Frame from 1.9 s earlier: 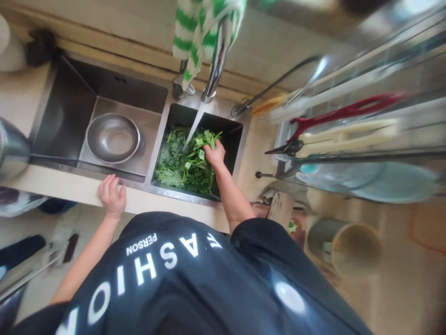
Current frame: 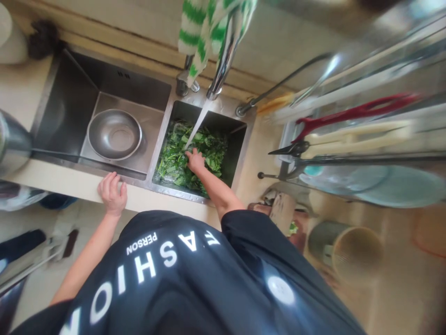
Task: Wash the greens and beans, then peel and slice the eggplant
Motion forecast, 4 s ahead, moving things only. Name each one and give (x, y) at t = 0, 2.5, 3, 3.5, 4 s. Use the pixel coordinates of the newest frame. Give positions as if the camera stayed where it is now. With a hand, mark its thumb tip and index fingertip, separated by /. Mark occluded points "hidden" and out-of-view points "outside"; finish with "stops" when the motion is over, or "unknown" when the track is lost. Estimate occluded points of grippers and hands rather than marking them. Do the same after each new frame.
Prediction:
left hand: (125, 184)/(120, 178) (192, 153)/(194, 135) (181, 184)/(193, 161) (185, 162)/(188, 154) (190, 164)/(188, 134)
right hand: (189, 164)/(185, 154) (191, 152)/(189, 145) (192, 183)/(194, 158) (198, 161)/(197, 153) (193, 157)/(207, 136)

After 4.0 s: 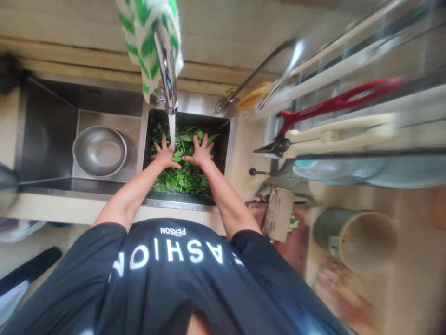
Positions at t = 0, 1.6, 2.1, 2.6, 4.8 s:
left hand: (180, 170)/(174, 140) (180, 156)/(177, 133) (171, 192)/(181, 170) (173, 155)/(165, 140) (177, 176)/(183, 167)
right hand: (182, 162)/(193, 138) (184, 151)/(189, 135) (186, 188)/(179, 165) (194, 152)/(200, 143) unknown

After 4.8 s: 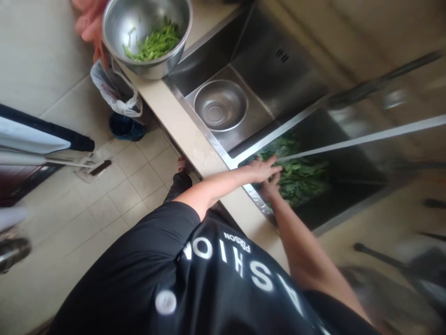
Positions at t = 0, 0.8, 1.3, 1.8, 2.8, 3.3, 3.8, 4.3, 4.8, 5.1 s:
bunch of leafy greens: (293, 172) (276, 165) (288, 166) (281, 168) (278, 164) (293, 167) (294, 166) (294, 166) (282, 165) (294, 162)
chrome faucet handle: hidden hidden (380, 73) (380, 73) (380, 73) (380, 73) (386, 78) (402, 80) stops

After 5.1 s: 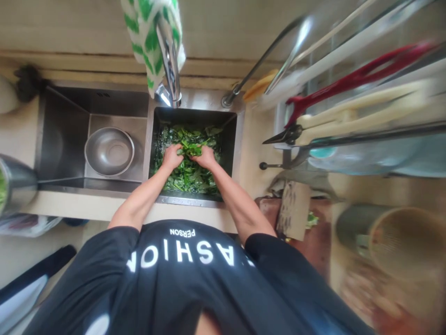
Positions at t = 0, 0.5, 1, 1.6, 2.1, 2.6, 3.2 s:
bunch of leafy greens: (190, 154) (188, 157) (189, 160) (188, 153) (187, 154) (187, 159) (199, 148)
left hand: (181, 156)/(183, 149) (174, 190)/(188, 165) (177, 168)/(183, 161) (186, 156)/(176, 133) (183, 166)/(186, 143) (193, 179)/(181, 150) (199, 175)/(199, 141)
right hand: (190, 157)/(191, 151) (194, 190)/(190, 162) (198, 162)/(196, 155) (189, 153)/(197, 137) (190, 159)/(191, 150) (188, 162)/(192, 154) (200, 156)/(199, 140)

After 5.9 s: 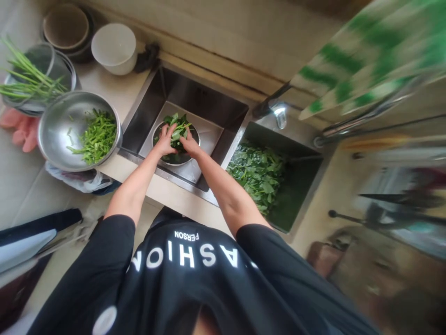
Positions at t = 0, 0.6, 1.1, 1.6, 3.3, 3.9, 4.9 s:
bunch of leafy greens: (256, 174) (256, 174) (257, 176) (254, 169) (286, 166) (258, 172) (250, 182)
left hand: (177, 154)/(177, 126) (172, 122)/(176, 121) (262, 181)/(262, 174) (259, 150)/(251, 144) unknown
right hand: (175, 137)/(179, 125) (247, 161)/(245, 159) (246, 181)/(249, 171) (250, 159)/(252, 149) (270, 172)/(269, 160) (252, 173)/(255, 164) (246, 177)/(243, 174)

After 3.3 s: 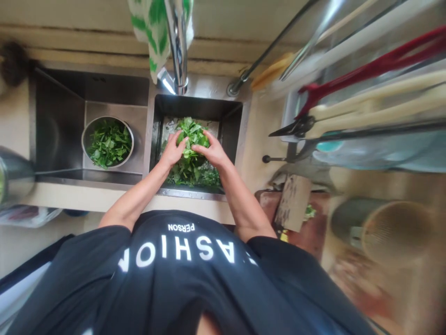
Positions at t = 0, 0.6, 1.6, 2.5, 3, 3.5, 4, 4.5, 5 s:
bunch of leafy greens: (191, 139) (188, 148) (186, 160) (204, 139) (208, 140) (77, 128) (97, 139) (110, 142) (101, 141)
right hand: (189, 147)/(193, 133) (191, 150)/(195, 139) (187, 156)/(186, 153) (200, 147)/(200, 141) (209, 150)/(209, 144) (114, 141)/(114, 132) (114, 142)/(112, 134) (120, 146)/(123, 136) (115, 139)/(116, 134)

